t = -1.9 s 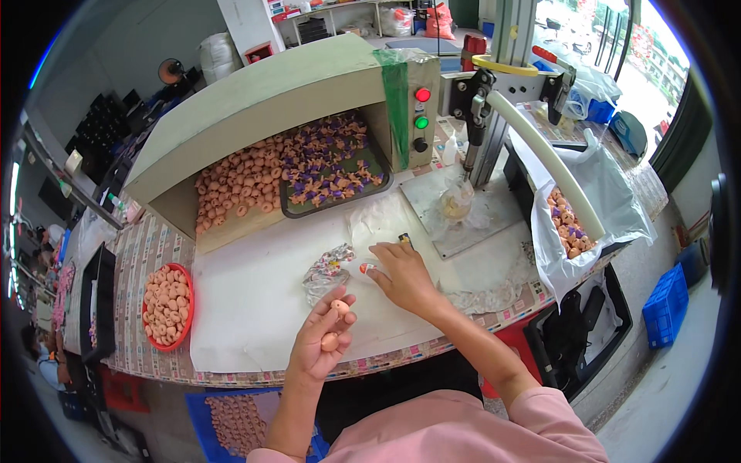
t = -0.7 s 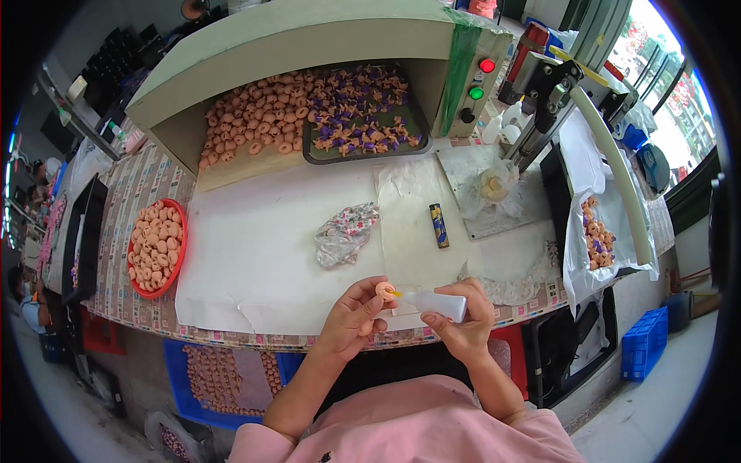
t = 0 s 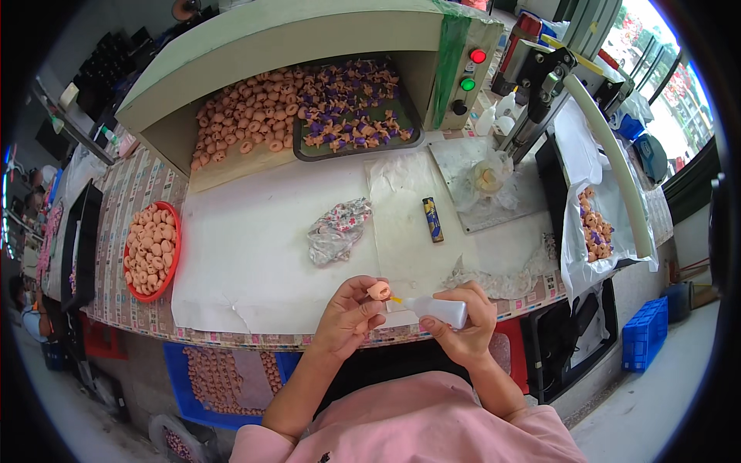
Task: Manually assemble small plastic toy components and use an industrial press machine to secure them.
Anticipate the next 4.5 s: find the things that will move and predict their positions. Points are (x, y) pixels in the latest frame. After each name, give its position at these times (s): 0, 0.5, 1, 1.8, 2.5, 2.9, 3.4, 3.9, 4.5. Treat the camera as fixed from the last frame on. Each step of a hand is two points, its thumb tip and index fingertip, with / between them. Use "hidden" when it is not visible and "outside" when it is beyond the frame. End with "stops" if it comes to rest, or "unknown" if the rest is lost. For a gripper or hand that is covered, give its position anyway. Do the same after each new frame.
white glue bottle: (440, 311) (445, 302) (376, 225) (381, 230) stops
cream press lever: (618, 159) (618, 159) (618, 159) (618, 159) (618, 159) (618, 159) (618, 159) (534, 5) (532, 11)
peach doll head: (379, 291) (378, 289) (327, 290) (348, 279) (381, 296) (378, 297) (395, 280) (392, 274) (457, 189)
peach doll head: (361, 326) (338, 328) (313, 329) (329, 317) hidden hidden hidden (362, 310) hidden
purple doll body: hidden hidden hidden (360, 263) (392, 285) (389, 289) (404, 267) (382, 259) (450, 177)
assembled purple and peach doll: hidden hidden hidden hidden hidden hidden hidden (519, 162) (608, 194)
left hand: (378, 305)/(372, 282) (377, 303)/(371, 280) (316, 302)/(322, 279) (336, 287)/(346, 266) (369, 302)/(379, 290) (371, 300)/(378, 291) (391, 283)/(393, 277) (380, 279)/(390, 261) (459, 189)/(458, 188)
right hand: (420, 319)/(439, 299) (427, 307)/(445, 290) (358, 222)/(362, 204) (363, 269)/(355, 251) (397, 298)/(392, 276) (394, 297)/(391, 282) (487, 222)/(488, 201) (593, 90)/(591, 84) (593, 201)/(603, 186)

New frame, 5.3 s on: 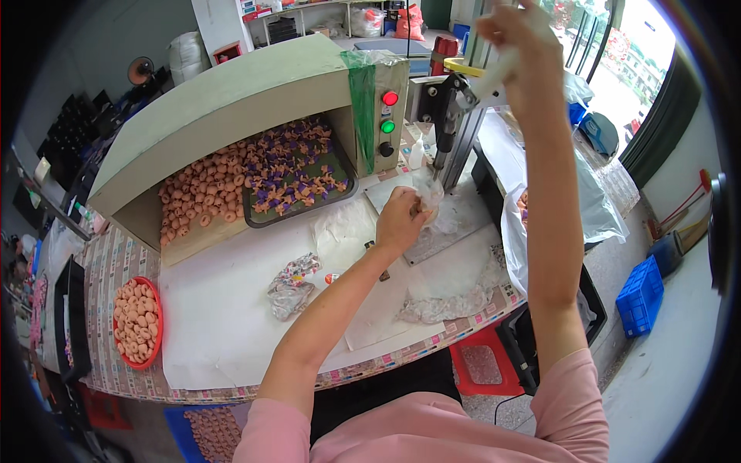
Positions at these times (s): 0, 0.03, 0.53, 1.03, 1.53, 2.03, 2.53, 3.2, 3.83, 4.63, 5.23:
white glue bottle: (331, 279) (331, 279) (331, 279) (355, 293) (381, 329) (380, 328) (383, 335) (371, 309) (324, 284) stops
cream press lever: (500, 67) (536, 59) (519, 165) stops
peach doll head: hidden hidden (316, 257) (289, 324) (317, 320) (316, 323) (318, 321) (311, 323) (278, 328) (318, 325) (328, 333)
purple doll body: hidden hidden hidden hidden hidden hidden hidden hidden (279, 188) (328, 322) (337, 331)
left hand: (425, 213)/(418, 198) (425, 213)/(418, 197) (319, 252)/(324, 234) (280, 327)/(284, 306) (311, 326)/(314, 311) (312, 328)/(313, 314) (320, 333)/(312, 316) (312, 336)/(303, 318) (278, 341)/(268, 321) (310, 329)/(320, 312) (322, 335)/(329, 323)
right hand: (498, 25)/(484, 17) (541, 31)/(518, 24) (392, 259)/(392, 229) (333, 311)/(336, 287) (344, 342)/(355, 318) (344, 340)/(354, 317) (348, 342)/(358, 323) (338, 318)/(350, 299) (285, 195)/(279, 183) (336, 326)/(323, 312) (347, 337)/(334, 327)

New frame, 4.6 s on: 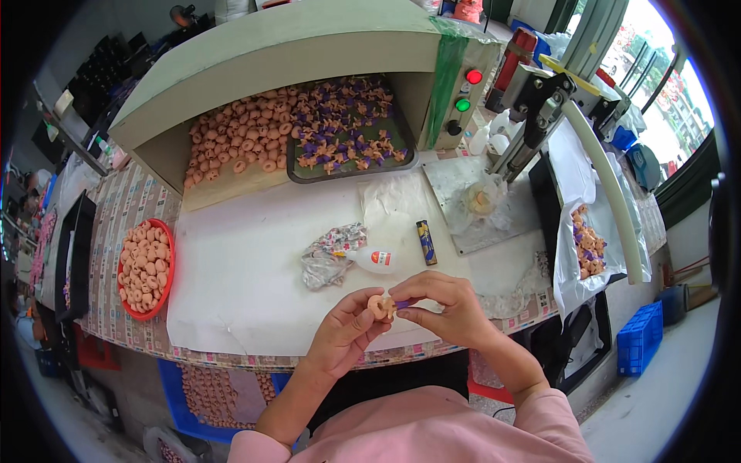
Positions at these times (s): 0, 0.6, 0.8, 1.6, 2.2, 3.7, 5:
peach doll head: hidden hidden hidden (490, 195) (603, 220) hidden hidden
peach doll head: (377, 306) (388, 317) (395, 313) (357, 290) (487, 189) hidden hidden
purple doll body: hidden hidden hidden (497, 190) (604, 229) hidden hidden
purple doll body: (396, 306) (403, 317) (411, 313) (351, 277) (485, 179) hidden hidden
left hand: (368, 311)/(379, 291) (382, 319)/(389, 305) (390, 315)/(396, 304) (351, 292)/(355, 275) (493, 197)/(487, 190) (254, 140)/(233, 121) (257, 214)/(267, 197)
right hand: (404, 312)/(394, 294) (410, 325)/(402, 313) (418, 323)/(412, 308) (506, 194)/(515, 183) (603, 215)/(612, 201) (524, 289)/(523, 264) (388, 269)/(385, 246)

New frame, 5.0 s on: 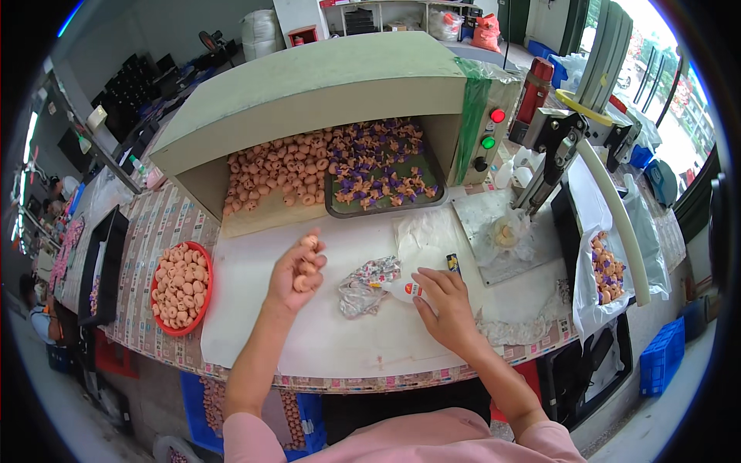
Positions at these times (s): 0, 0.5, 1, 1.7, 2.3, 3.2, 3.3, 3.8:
white glue bottle: (405, 289) (445, 314) (469, 339) (463, 340) (467, 347) (423, 302) (406, 293) (409, 280)
peach doll head: (309, 243) (380, 321) (409, 327) (411, 327) (416, 327) (388, 326) (372, 325) (369, 343)
peach doll head: (307, 266) (370, 340) (396, 346) (397, 346) (401, 344) (379, 349) (367, 350) (357, 366)
peach doll head: (301, 282) (364, 357) (389, 361) (390, 361) (394, 360) (372, 364) (362, 366) (353, 381)
left hand: (307, 251)/(315, 236) (373, 326)/(382, 308) (397, 326)/(413, 317) (399, 327)/(413, 318) (406, 335)/(412, 318) (375, 324)/(391, 317) (360, 325)/(378, 318) (353, 345)/(368, 332)
right hand: (423, 300)/(421, 281) (435, 328)/(444, 303) (452, 347)/(471, 327) (447, 345)/(466, 327) (453, 349)/(471, 332) (421, 306)/(431, 288) (404, 297)/(411, 279) (364, 198)/(359, 193)

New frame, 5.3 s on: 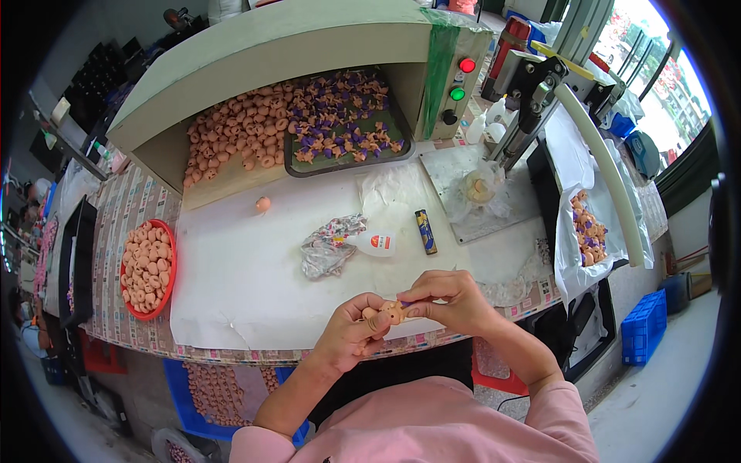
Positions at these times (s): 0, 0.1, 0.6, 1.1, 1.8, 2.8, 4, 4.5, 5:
white glue bottle: (374, 243) (374, 243) (374, 243) (374, 243) (374, 243) hidden (427, 305) (433, 307) (432, 312)
cream press lever: (608, 167) (608, 167) (503, 7) (604, 165) stops
peach doll head: hidden hidden (490, 174) (537, 185) hidden hidden hidden hidden hidden
purple doll body: hidden hidden (503, 173) (546, 194) hidden hidden hidden hidden hidden
peach doll head: (391, 313) (387, 306) (378, 298) (406, 263) (493, 181) hidden hidden hidden hidden
purple doll body: (404, 306) (398, 296) (369, 283) (393, 249) (485, 176) hidden hidden hidden hidden
peach doll head: (369, 314) (363, 310) (356, 325) hidden hidden (384, 260) (368, 297) stops
peach doll head: hidden (354, 344) (352, 342) (370, 308) hidden (366, 300) (351, 337) stops
left hand: (385, 314)/(385, 312) (376, 307)/(379, 304) (367, 298)/(377, 292) (400, 262)/(407, 255) (496, 185)/(491, 173) (384, 251)/(395, 248) (355, 298)/(370, 285) (361, 303)/(368, 287) (367, 309)/(364, 286)
right hand: (412, 308)/(405, 293) (458, 252)/(455, 241) (586, 79)/(587, 64) (543, 195)/(546, 184) (584, 144)/(590, 127) (512, 228)/(520, 196) (413, 320)/(430, 293) (420, 317)/(437, 294) (420, 319)/(436, 298)

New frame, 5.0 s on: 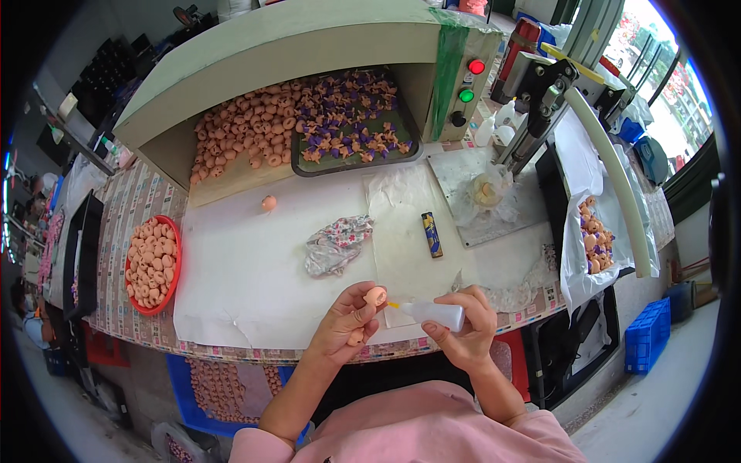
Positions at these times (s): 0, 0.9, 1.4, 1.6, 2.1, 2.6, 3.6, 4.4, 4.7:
white glue bottle: (438, 315) (388, 262) (379, 244) (379, 244) (379, 244) (379, 244) (379, 244) (379, 244) hidden
peach doll head: hidden hidden hidden hidden hidden hidden hidden (504, 185) (623, 216)
purple doll body: hidden hidden hidden hidden hidden hidden hidden (515, 194) (627, 222)
peach doll head: (376, 296) (350, 298) (329, 304) (333, 308) (355, 294) (401, 309) (397, 300) (398, 276) (447, 223)
peach doll head: (354, 337) (332, 339) (311, 346) (315, 350) (335, 339) (344, 339) (364, 340) hidden hidden
purple doll body: hidden hidden (357, 150) (363, 143) (379, 243) (415, 301) (403, 286) (389, 261) (440, 210)
left hand: (372, 309)/(370, 286) (331, 298)/(350, 287) (307, 301)/(332, 295) (311, 304)/(335, 295) (344, 301)/(354, 282) (391, 311)/(400, 299) (384, 299)/(393, 295) (385, 282)/(396, 266) (447, 225)/(448, 223)
right hand: (424, 322)/(441, 302) (382, 269)/(392, 251) (359, 152)/(357, 146) (362, 153)/(364, 147) (385, 242)/(386, 233) (422, 307)/(412, 292) (485, 235)/(483, 219) (511, 195)/(517, 183) (621, 215)/(628, 205)

